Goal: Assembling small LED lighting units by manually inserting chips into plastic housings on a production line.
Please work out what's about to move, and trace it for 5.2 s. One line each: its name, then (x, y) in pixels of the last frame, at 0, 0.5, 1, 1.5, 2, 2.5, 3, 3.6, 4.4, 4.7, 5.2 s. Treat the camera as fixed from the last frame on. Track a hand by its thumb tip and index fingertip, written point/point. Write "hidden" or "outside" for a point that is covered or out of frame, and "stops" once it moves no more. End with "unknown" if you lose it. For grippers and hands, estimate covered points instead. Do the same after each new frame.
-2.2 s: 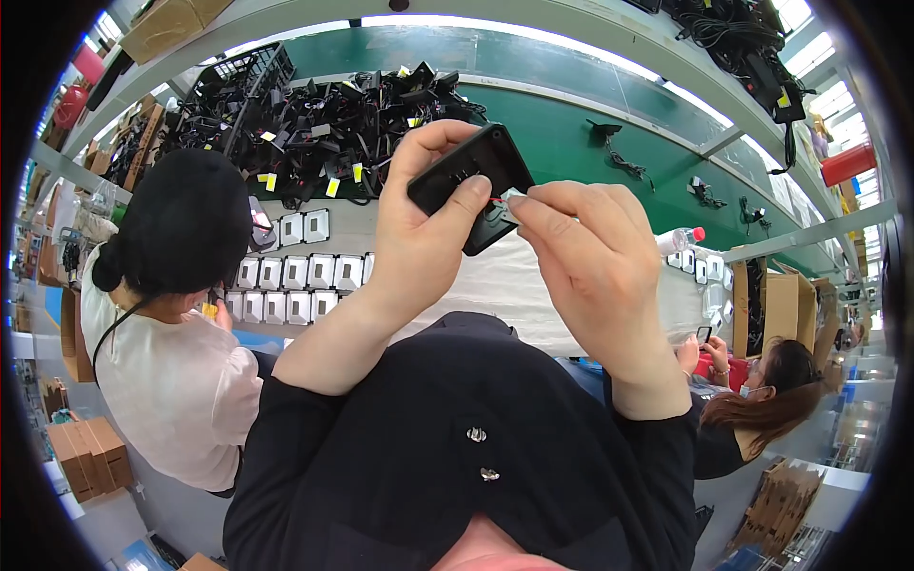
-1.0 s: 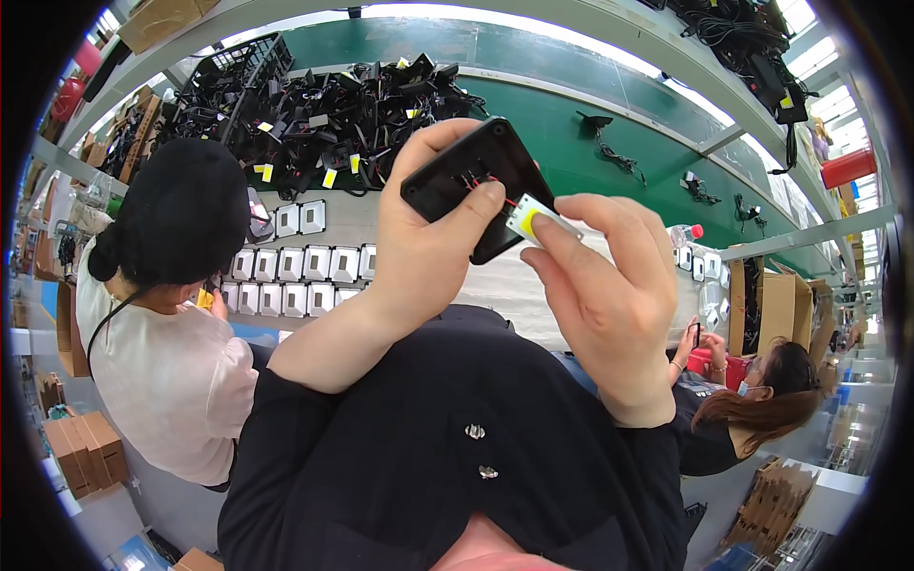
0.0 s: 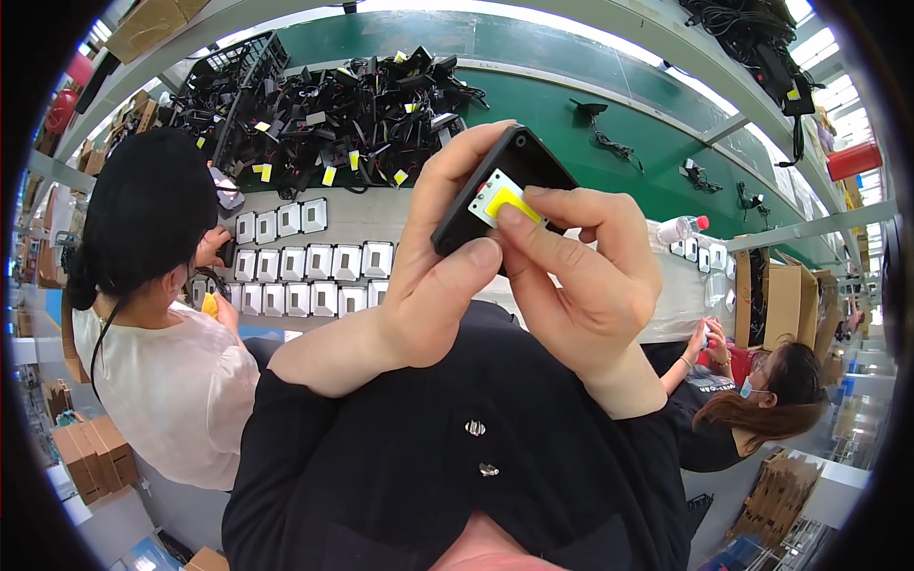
black lamp housing with wired LED chip: (500, 197) (501, 204) (519, 222) (514, 190) hidden hidden hidden hidden hidden hidden hidden
black lamp housing with wired LED chip: (588, 110) (588, 110) (588, 110) (588, 110) (588, 110) hidden hidden (511, 125) (469, 203) (449, 201) (437, 199)
left hand: (483, 244)/(495, 130) (480, 226)/(488, 133) (490, 228)/(496, 146) (483, 178)/(487, 134) (237, 101)/(199, 108) (332, 242)/(329, 232) (405, 205)/(405, 192) (480, 133)/(480, 103) (457, 168)/(465, 137) (467, 176)/(458, 132) (474, 189)/(465, 140)
right hand: (517, 251)/(513, 213) (513, 232)/(508, 212) (515, 230)/(525, 169) (536, 215)/(544, 164) (550, 265)/(551, 240) (565, 130)/(570, 119) (558, 116)/(559, 110) (545, 168)/(559, 141) (557, 226)/(548, 202) (526, 237)/(528, 214) (526, 223)/(527, 199)

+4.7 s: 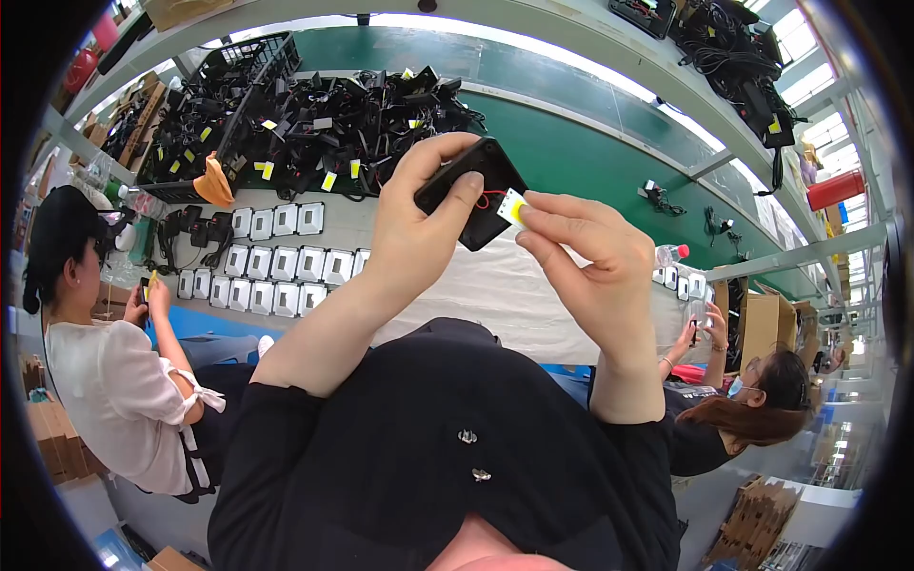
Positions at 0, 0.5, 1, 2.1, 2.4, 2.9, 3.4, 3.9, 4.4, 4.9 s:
black lamp housing with wired LED chip: (473, 193) (475, 195) (486, 201) (456, 205) (468, 211) (465, 198) (472, 212) (490, 207) (187, 120) hidden
left hand: (476, 183)/(472, 144) (483, 194)/(480, 150) (470, 191)/(485, 151) (449, 187)/(449, 129) (468, 202)/(474, 143) (474, 189)/(482, 141) (473, 189)/(492, 149) (490, 203)/(493, 156) (216, 111)/(208, 123) (374, 248)/(378, 241)
right hand: (526, 239)/(530, 218) (527, 226)/(531, 204) (516, 220)/(514, 198) (508, 236)/(516, 183) (500, 206)/(509, 166) (496, 197)/(506, 167) (497, 187)/(500, 155) (514, 187)/(512, 154) (513, 251)/(514, 219) (477, 149)/(485, 134)

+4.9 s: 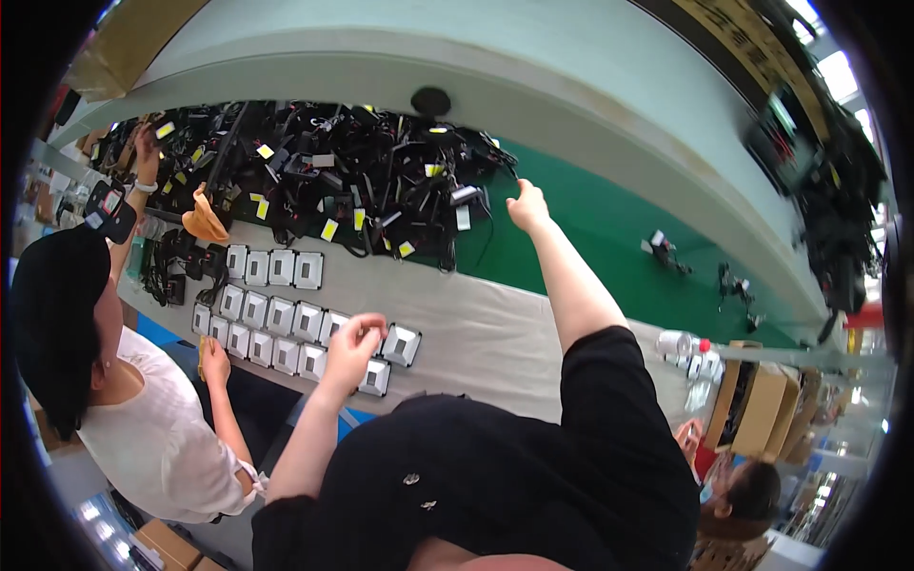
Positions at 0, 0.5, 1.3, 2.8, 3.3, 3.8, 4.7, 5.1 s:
black lamp housing with wired LED chip: hidden hidden (517, 335) (415, 441) (448, 472) (464, 502) (472, 507) (465, 518)
left hand: (376, 329)/(381, 320) (383, 347)/(388, 340) (507, 365)/(509, 290) (428, 445)/(419, 386) (431, 472)/(444, 414) (392, 506)/(488, 423) (454, 534)/(470, 472) (446, 530)/(451, 490)
right hand: (508, 199)/(521, 180) (511, 190)/(517, 175) (562, 368)/(577, 326) (535, 477)/(508, 490) (524, 481)/(505, 499) (498, 499)/(476, 519) (509, 503)/(478, 514) (483, 539)/(474, 517)

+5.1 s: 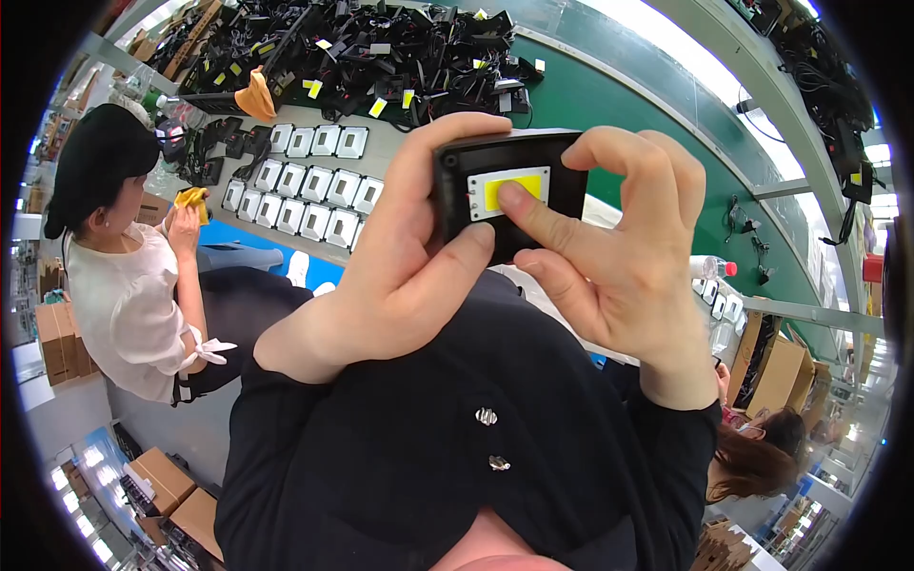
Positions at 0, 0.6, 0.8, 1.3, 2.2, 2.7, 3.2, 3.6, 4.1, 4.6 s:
black lamp housing with wired LED chip: (510, 193) (509, 180) (508, 156) (533, 166) (518, 144) (269, 7) hidden hidden hidden hidden
black lamp housing with wired LED chip: (687, 144) (687, 144) (687, 144) (687, 144) (687, 144) (687, 144) (687, 144) (669, 120) (646, 90) (544, 71)
left hand: (483, 229)/(501, 115) (499, 182)/(490, 130) (502, 159)/(483, 118) (514, 144)/(546, 109) (506, 118)/(520, 84) outside/(244, 24) (408, 154)/(409, 143) (389, 207)/(389, 198) (566, 134)/(571, 126) (517, 114)/(522, 81)
right hand: (527, 259)/(520, 197) (520, 187)/(526, 168) (525, 158)/(528, 142) (529, 164)/(539, 122) (525, 133)/(538, 96) (571, 244)/(588, 204) (610, 168)/(630, 155) (604, 140)/(610, 139) (609, 135)/(608, 126) (576, 189)/(614, 124)

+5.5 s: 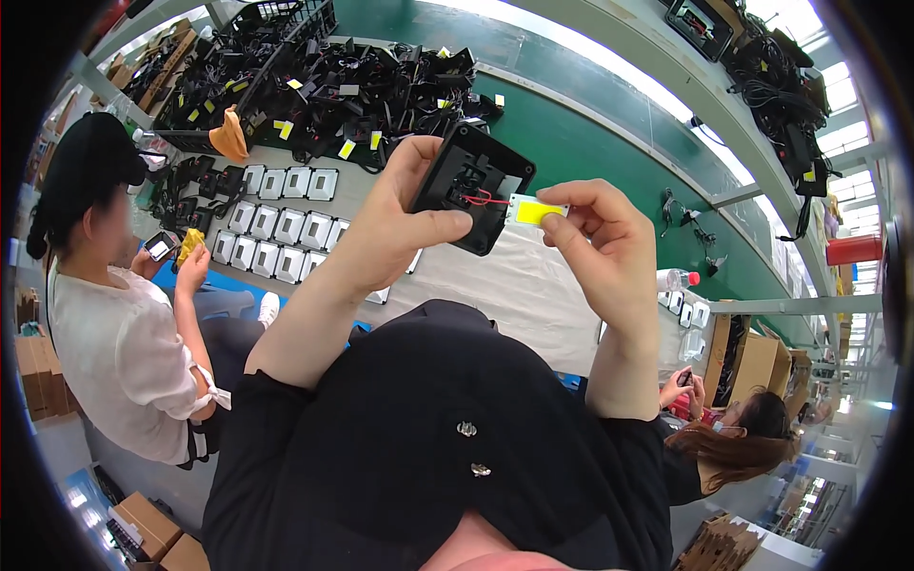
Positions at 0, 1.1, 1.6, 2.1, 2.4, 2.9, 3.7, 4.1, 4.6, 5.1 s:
black lamp housing with wired LED chip: (471, 188) (460, 183) (469, 198) (473, 205) (485, 215) (479, 219) (481, 206) (473, 191) (503, 192) (506, 171)
left hand: (464, 214)/(454, 148) (453, 190)/(441, 137) (433, 259)/(463, 142) (448, 262)/(463, 155) (452, 253)/(468, 155) (430, 254)/(450, 155) (448, 219)/(447, 146) (470, 182)/(460, 150) (496, 191)/(496, 141) (490, 161)/(489, 128)
right hand: (548, 226)/(546, 200) (534, 243)/(517, 212) (490, 235)/(480, 206) (488, 233)/(470, 208) (505, 244)/(493, 221) (496, 246)/(480, 224) (490, 209)/(492, 166) (486, 196)/(506, 199) (526, 171)/(512, 148) (514, 150)/(510, 130)

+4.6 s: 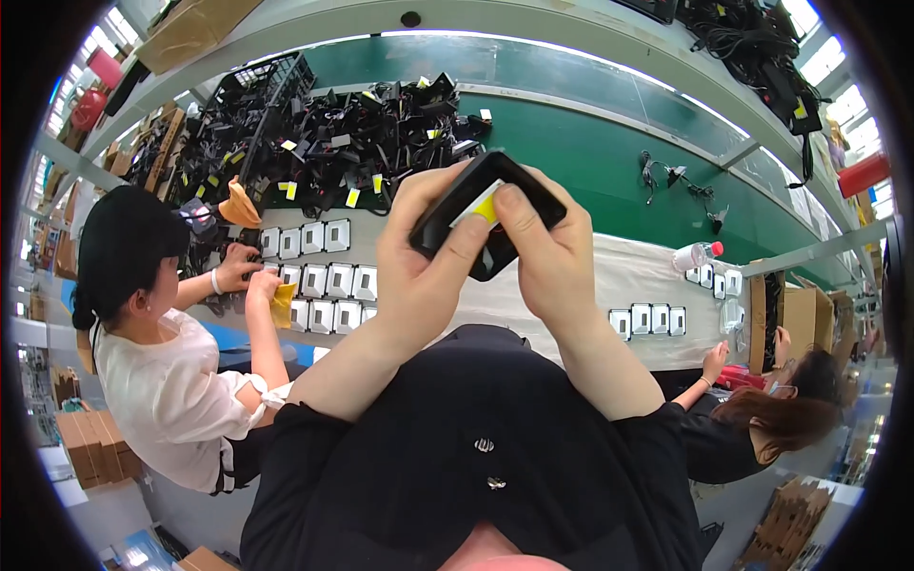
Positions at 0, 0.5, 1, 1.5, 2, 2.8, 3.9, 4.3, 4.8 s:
black lamp housing with wired LED chip: (487, 216) (489, 193) (500, 210) (513, 219) (504, 216) (485, 247) hidden hidden hidden
black lamp housing with black cable: hidden hidden hidden hidden hidden hidden (465, 149) (465, 149) (503, 140)
left hand: (477, 218)/(466, 170) (469, 189)/(460, 158) (486, 207)/(485, 155) (502, 216)/(489, 170) (502, 220)/(487, 179) (478, 241)/(469, 212) (291, 164)/(280, 164) (399, 268)/(400, 260) (426, 252)/(428, 247)
right hand: (499, 192)/(484, 172) (487, 174)/(481, 154) (492, 185)/(489, 153) (501, 197)/(498, 165) (500, 204)/(493, 174) (491, 252)/(480, 196) (552, 247)/(554, 232) (485, 168)/(500, 153) (532, 140)/(527, 147)

